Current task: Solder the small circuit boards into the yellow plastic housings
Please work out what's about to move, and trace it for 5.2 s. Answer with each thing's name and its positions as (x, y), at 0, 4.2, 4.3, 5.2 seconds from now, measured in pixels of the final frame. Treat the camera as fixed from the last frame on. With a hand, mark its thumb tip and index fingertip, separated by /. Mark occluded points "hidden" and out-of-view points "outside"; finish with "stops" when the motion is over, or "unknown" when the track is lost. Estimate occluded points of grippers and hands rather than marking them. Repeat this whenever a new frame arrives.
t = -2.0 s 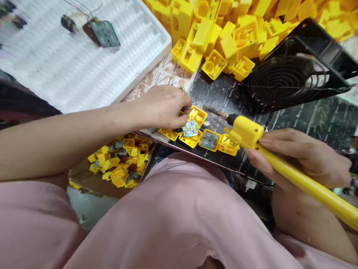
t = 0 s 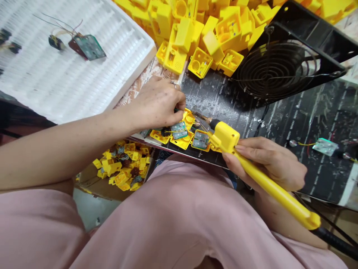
yellow soldering gun: hidden (187, 70) (186, 65) (259, 153)
left hand: (181, 110)/(178, 112) (104, 151)/(107, 148) unknown

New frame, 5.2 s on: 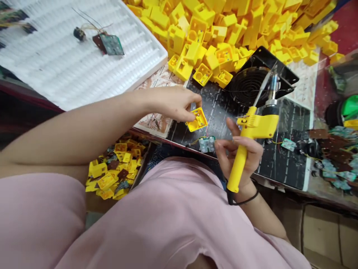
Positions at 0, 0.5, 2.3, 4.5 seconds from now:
yellow soldering gun: (253, 133) (232, 128) (288, 152) hidden
yellow plastic housing: (196, 120) (204, 122) (199, 132) (200, 133)
left hand: (190, 119)/(197, 112) (203, 126)/(199, 126) (189, 130)/(185, 133) (191, 139)/(203, 128)
right hand: (215, 145)/(231, 139) (204, 142)/(213, 136) (232, 151)/(244, 126) unknown

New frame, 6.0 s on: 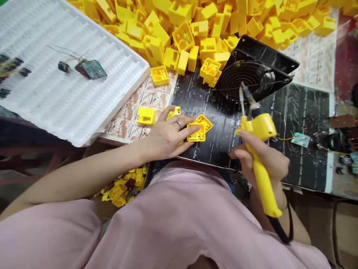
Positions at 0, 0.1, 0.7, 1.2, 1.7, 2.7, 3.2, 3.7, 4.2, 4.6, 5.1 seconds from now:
yellow soldering gun: hidden (245, 140) (228, 134) (230, 134) (219, 138) (184, 102) (213, 102) (215, 103) (222, 105) (218, 110) (221, 109)
yellow plastic housing: (196, 133) (194, 130) (188, 143) stops
yellow plastic housing: (204, 123) (204, 123) (212, 141) (213, 147) (205, 150) stops
yellow plastic housing: (175, 113) (175, 113) (175, 113) (175, 113) (175, 113) (174, 114) (203, 125) (205, 117) (213, 122) (212, 126) (210, 126)
yellow plastic housing: (145, 116) (145, 116) (145, 116) (145, 116) (145, 116) (148, 115) (169, 108) (187, 118) stops
yellow plastic housing: (160, 75) (160, 75) (160, 75) (160, 75) (160, 75) (160, 75) (160, 75) (163, 75) (165, 107) (163, 108) (173, 109)
left hand: (190, 141)/(198, 127) (190, 140)/(196, 127) (179, 141)/(199, 139) (171, 142)/(167, 125) (158, 127)/(158, 126) (152, 118)/(154, 104) (168, 102)/(168, 104) (160, 82)/(162, 75) (165, 114)/(169, 98) (163, 114)/(166, 99) (169, 105)/(166, 104)

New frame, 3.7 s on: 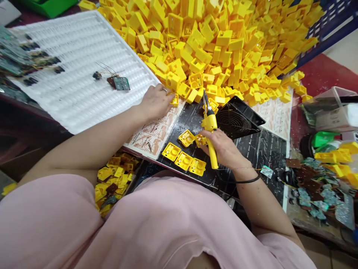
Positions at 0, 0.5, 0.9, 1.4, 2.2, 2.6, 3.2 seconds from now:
yellow soldering gun: (210, 131) (215, 134) (211, 137) (213, 136) (228, 163) (223, 160) (220, 133)
green circuit board with wires: (121, 84) (121, 84) (121, 84) (121, 84) (121, 84) (140, 92) (171, 105)
brown circuit board with wires: (112, 82) (112, 82) (112, 82) (112, 82) hidden hidden (198, 136)
yellow plastic housing: (201, 140) (206, 145) (205, 148) (203, 148) (205, 156) stops
yellow plastic housing: (174, 99) (169, 124) (168, 125) (176, 127) (183, 143) stops
left hand: (170, 104)/(172, 98) (168, 130)/(174, 117) (166, 130)/(171, 117) (173, 123)/(170, 121) (110, 82)/(127, 75) unknown
right hand: (201, 142)/(197, 133) (201, 150)/(200, 138) (202, 150)/(198, 140) (201, 151)/(200, 140) (214, 159)/(210, 157) (209, 157)/(207, 153) (193, 139)/(206, 130)

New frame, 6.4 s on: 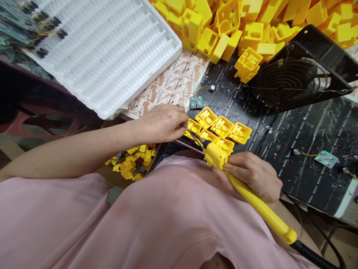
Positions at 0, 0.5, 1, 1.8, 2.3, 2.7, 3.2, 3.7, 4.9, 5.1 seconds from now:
yellow soldering gun: (229, 172) (223, 172) (243, 169) (240, 164) (229, 162) (245, 163) (236, 161) (244, 161) (273, 158) (276, 157)
green circuit board with wires: (196, 102) (196, 102) (196, 102) (196, 102) (196, 102) (196, 102) (196, 102) (196, 102) (195, 82) (194, 83)
left hand: (180, 126)/(179, 130) (181, 126)/(179, 129) (181, 125)/(179, 129) (183, 120)/(181, 123) (183, 119)/(182, 122) (183, 120)/(182, 123) (183, 120)/(181, 123) (184, 120)/(182, 123) (208, 71)/(194, 74) (204, 68)/(200, 72)
right hand: (212, 167)/(223, 171) (211, 169)/(218, 175) (227, 163)/(228, 158) (228, 160)/(233, 157) (215, 158)/(229, 165) (230, 156)/(237, 162) (219, 158)/(230, 147) (234, 157)/(243, 142) (254, 153)/(284, 143) (256, 152)/(288, 142)

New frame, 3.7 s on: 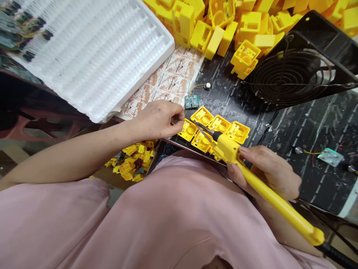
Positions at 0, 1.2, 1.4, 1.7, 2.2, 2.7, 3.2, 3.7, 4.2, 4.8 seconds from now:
yellow soldering gun: (241, 164) (272, 160) (275, 160) (274, 159) (267, 157) (268, 159) (246, 156) (240, 155) (252, 155) (255, 155)
green circuit board with wires: (192, 102) (189, 81) (188, 81) (172, 77) (184, 105) hidden hidden hidden hidden hidden
left hand: (179, 120)/(178, 123) (202, 67)/(188, 71) (198, 64)/(195, 69) (201, 77)/(193, 73) (191, 112)/(189, 112) (195, 107)/(194, 111) (195, 108)/(191, 109) (197, 108)/(194, 111) (197, 109)/(194, 110) (197, 105)/(199, 108)
right hand: (231, 159)/(237, 146) (252, 154)/(283, 145) (255, 153)/(288, 144) (253, 152)/(285, 143) (250, 153)/(279, 142) (250, 154)/(285, 144) (225, 151)/(242, 156) (222, 151)/(239, 157) (234, 151)/(247, 150) (239, 149)/(256, 140)

